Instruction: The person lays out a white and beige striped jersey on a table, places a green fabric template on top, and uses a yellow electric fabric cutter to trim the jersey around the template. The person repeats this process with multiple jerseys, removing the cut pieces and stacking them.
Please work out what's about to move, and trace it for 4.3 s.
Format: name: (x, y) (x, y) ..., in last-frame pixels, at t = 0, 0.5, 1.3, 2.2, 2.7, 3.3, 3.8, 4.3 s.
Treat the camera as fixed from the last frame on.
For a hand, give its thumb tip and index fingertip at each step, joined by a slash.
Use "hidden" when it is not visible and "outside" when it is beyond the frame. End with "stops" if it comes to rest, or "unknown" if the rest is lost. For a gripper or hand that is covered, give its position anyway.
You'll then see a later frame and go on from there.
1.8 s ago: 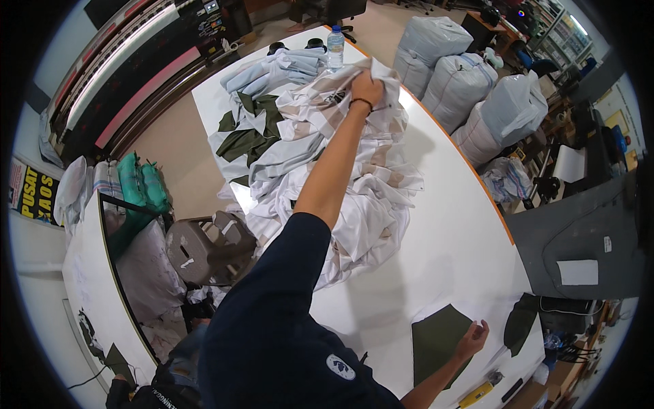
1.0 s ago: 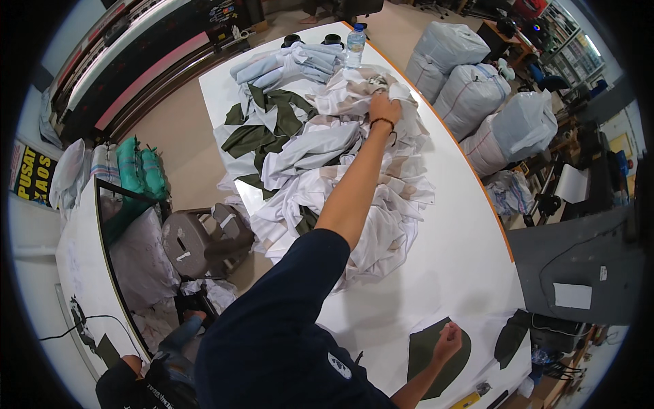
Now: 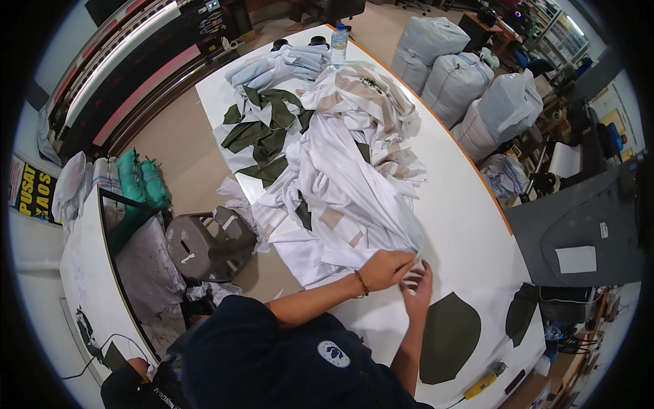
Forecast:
bunch of white fabric: (353, 194) (362, 237) (399, 215) (385, 228) (414, 254) (395, 233) stops
left hand: (411, 265)/(412, 261) (402, 376)/(408, 368) (343, 182)/(339, 165) (365, 193)/(355, 177) (402, 288)/(418, 274) (425, 343)/(419, 335) (427, 373)/(423, 369) (408, 378)/(406, 375)
right hand: (406, 280)/(416, 268) (405, 307)/(418, 288) (426, 221)/(439, 210) (359, 281)/(373, 261) (456, 368)/(457, 366) (467, 380)/(468, 386) (474, 376)/(471, 379) (474, 374)/(471, 379)

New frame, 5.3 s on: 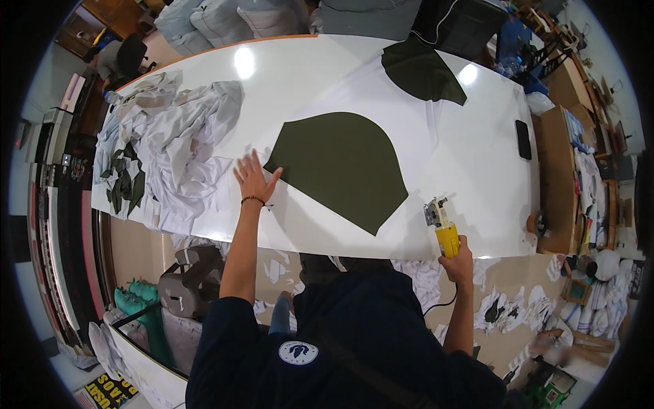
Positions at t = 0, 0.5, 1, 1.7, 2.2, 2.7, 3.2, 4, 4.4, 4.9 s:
yellow electric fabric cutter: (446, 233) (439, 223) (431, 214) (424, 183) (420, 158) (410, 137) (397, 118) (357, 102) (334, 104) (299, 103)
left hand: (281, 171)/(252, 152) (323, 212)/(298, 189) (323, 212)/(305, 190) (322, 212)/(303, 191) (323, 214)/(303, 193) (322, 216)/(304, 195) (323, 218)/(305, 196) (325, 217)/(308, 197) (327, 216)/(309, 197) (329, 211)/(307, 193)
right hand: (444, 256)/(456, 239) (437, 246)/(448, 229) (430, 233)/(443, 221) (422, 205)/(436, 191) (422, 179)/(433, 163) (418, 156)/(425, 135) (410, 134)/(408, 110) (375, 109)/(365, 93) (351, 110)/(341, 95) (317, 112)/(314, 95)

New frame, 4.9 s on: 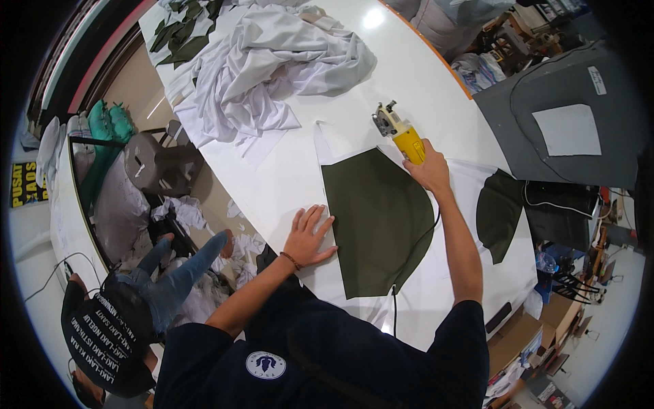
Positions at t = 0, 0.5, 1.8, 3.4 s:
flat green sleeve-shaped fabric piece: (377, 223) (354, 220) (332, 222) (331, 229)
yellow electric fabric cutter: (405, 140) (461, 238) (388, 309) (418, 248)
white fabric with rumpled green panel: (496, 212) (494, 221) (491, 232) (491, 232)
left hand: (337, 248)/(334, 217) (336, 236)/(340, 184) (269, 211)/(263, 160) (282, 198)/(264, 168)
right hand: (409, 165)/(421, 147) (447, 252)/(461, 243) (374, 320)/(393, 316) (404, 267)/(424, 260)

